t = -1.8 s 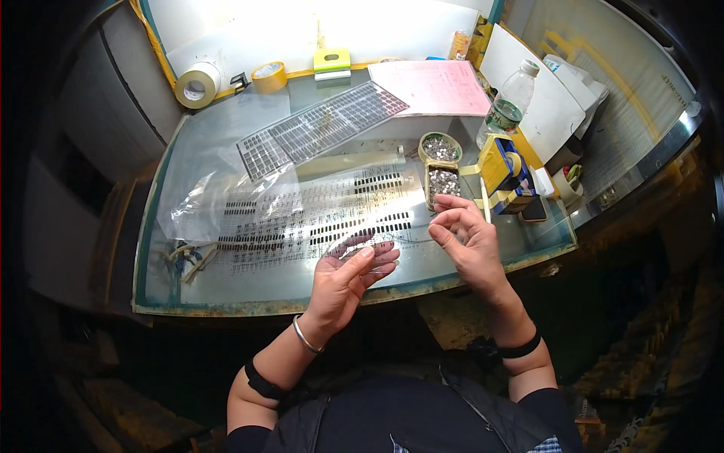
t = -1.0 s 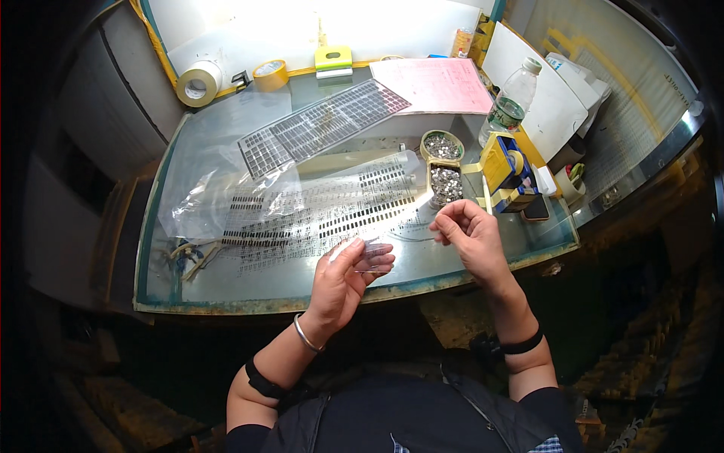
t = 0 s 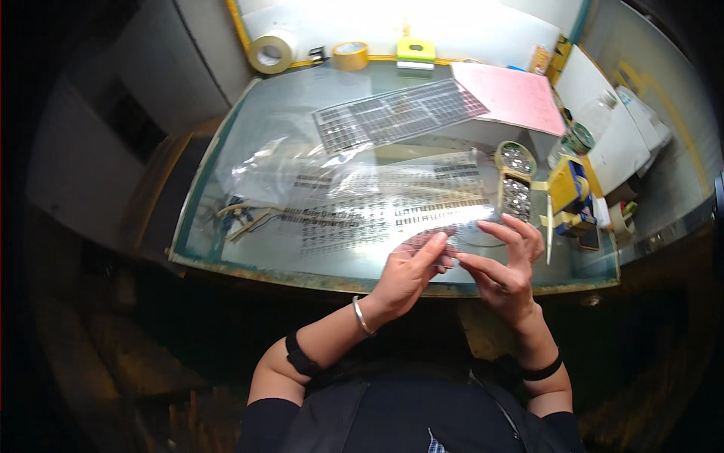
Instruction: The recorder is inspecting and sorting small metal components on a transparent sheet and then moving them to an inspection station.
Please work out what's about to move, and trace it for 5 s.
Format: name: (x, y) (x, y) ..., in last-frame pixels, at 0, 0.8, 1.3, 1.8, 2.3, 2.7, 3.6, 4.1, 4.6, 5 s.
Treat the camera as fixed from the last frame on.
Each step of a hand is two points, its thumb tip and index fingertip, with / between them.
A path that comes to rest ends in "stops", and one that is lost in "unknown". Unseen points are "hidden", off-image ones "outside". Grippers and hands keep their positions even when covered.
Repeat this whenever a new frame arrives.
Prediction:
transparent film sheet with black printed marks: (387, 206) (411, 200) (406, 201) (414, 198) (413, 199) (412, 201) (411, 200) (411, 200) (421, 196) (398, 201)
right hand: (470, 266)/(466, 258) (593, 211)/(595, 207) (593, 208)/(594, 210) (576, 229)/(587, 224) (602, 227)/(607, 230) (590, 197)/(593, 199) (591, 219)/(589, 214) (590, 222)/(592, 220) (534, 242)/(542, 231) (463, 263)/(469, 258)

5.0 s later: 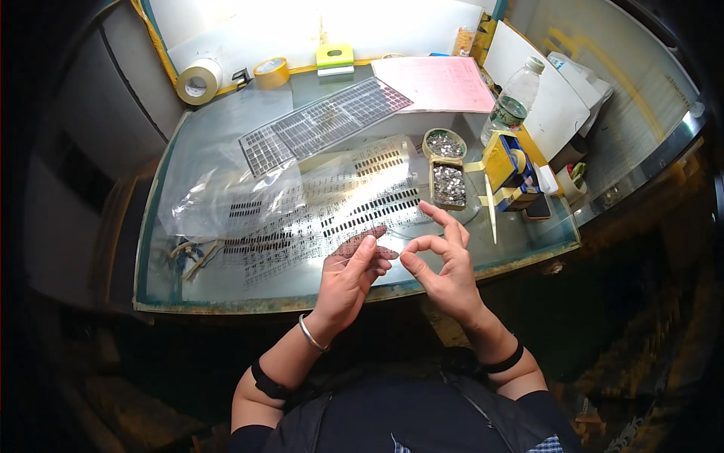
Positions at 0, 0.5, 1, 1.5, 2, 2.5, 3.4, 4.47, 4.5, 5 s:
transparent film sheet with black printed marks: (325, 212) (326, 212) (325, 208) (345, 229) (363, 199) (335, 210) (349, 191) stops
left hand: (367, 239)/(383, 231) (369, 239)/(383, 231) (365, 240)/(383, 230) (377, 286)/(401, 281) (316, 291)/(363, 229) (347, 277)/(359, 259) (354, 252)/(363, 240) (346, 249)/(355, 235) stops
right hand: (401, 261)/(407, 254) (401, 256)/(413, 245) (392, 252)/(389, 268) (492, 202)/(442, 218) (454, 240)/(436, 223) (426, 235)/(418, 234) (456, 190)/(456, 184) (406, 263)/(395, 249) (406, 264)/(395, 250) (398, 268)/(388, 256)

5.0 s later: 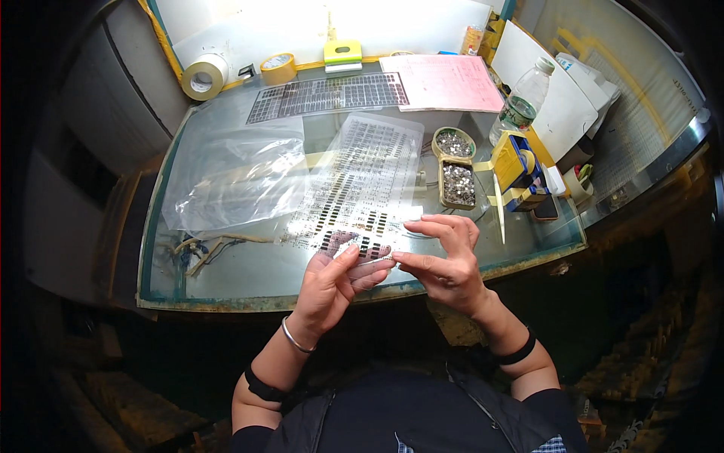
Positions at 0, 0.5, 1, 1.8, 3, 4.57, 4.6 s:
transparent film sheet with black printed marks: (362, 189) (371, 190) (368, 183) (364, 186) (373, 176) hidden hidden
left hand: (352, 247)/(367, 236) (358, 254)/(372, 237) (362, 253)/(374, 249) (362, 250)/(375, 241) (354, 251)/(360, 237) unknown
right hand: (408, 268)/(398, 255) (419, 249)/(413, 249) (461, 191)/(463, 188) (399, 268)/(399, 259) (533, 186)/(536, 184) (414, 239)/(414, 236) (414, 239)/(414, 236)

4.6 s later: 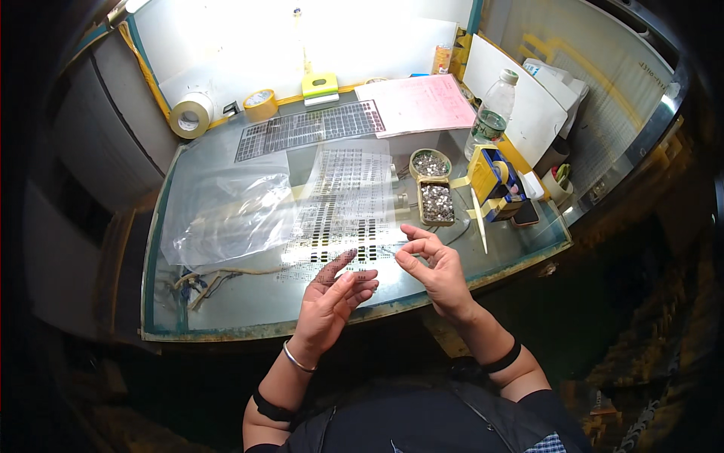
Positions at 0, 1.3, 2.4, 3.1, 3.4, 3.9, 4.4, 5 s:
transparent film sheet with black printed marks: hidden (347, 204) (336, 216) (336, 215) (338, 214) (304, 243) (295, 246) (309, 257)
right hand: (398, 259)/(398, 256) (511, 192)/(515, 195) (384, 286)/(387, 280) (398, 273)/(411, 264) (371, 283)/(371, 298) (419, 228)/(382, 238) (411, 241)/(395, 236) (446, 207)/(448, 202)

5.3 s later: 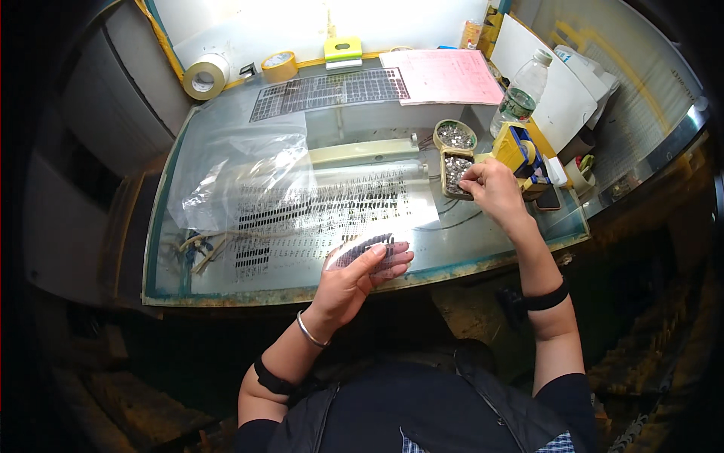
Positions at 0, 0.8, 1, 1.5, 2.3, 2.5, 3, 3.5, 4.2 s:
left hand: (380, 246)/(394, 239) (377, 247)/(389, 235) (376, 247)/(389, 235) (376, 246)/(390, 232) (381, 249)/(386, 232) (377, 250)/(381, 232) (377, 250)/(379, 231) (378, 249)/(380, 232) (382, 248)/(389, 229)
right hand: (466, 184)/(469, 179) (472, 179)/(471, 175) (472, 178)/(472, 173) (421, 250)/(421, 240) (441, 247)/(448, 223) (544, 167)/(548, 167) (542, 168)/(543, 171) (511, 205)/(517, 194) (421, 253)/(423, 248)

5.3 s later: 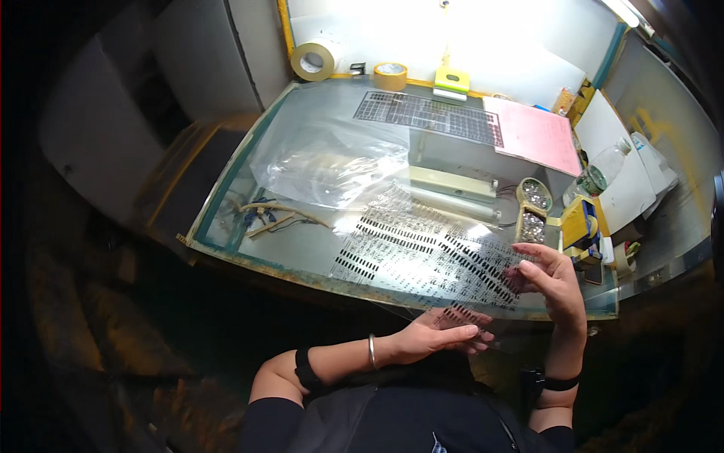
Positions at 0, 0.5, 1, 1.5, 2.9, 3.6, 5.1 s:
transparent film sheet with black printed marks: (430, 258) (469, 230) (453, 207) (454, 208) (452, 208) (452, 209) (459, 206)
left hand: (472, 326)/(487, 318) (436, 283)/(450, 254) (448, 268)/(460, 266) (452, 268)/(462, 263) (447, 267)/(458, 258) (446, 268)/(457, 256) (441, 267)/(450, 257)
right hand: (532, 256)/(517, 248) (510, 277)/(511, 255) (529, 238)/(529, 234) (534, 234)/(538, 232) (484, 276)/(484, 269) (487, 288)/(484, 275) (597, 246)/(598, 247)

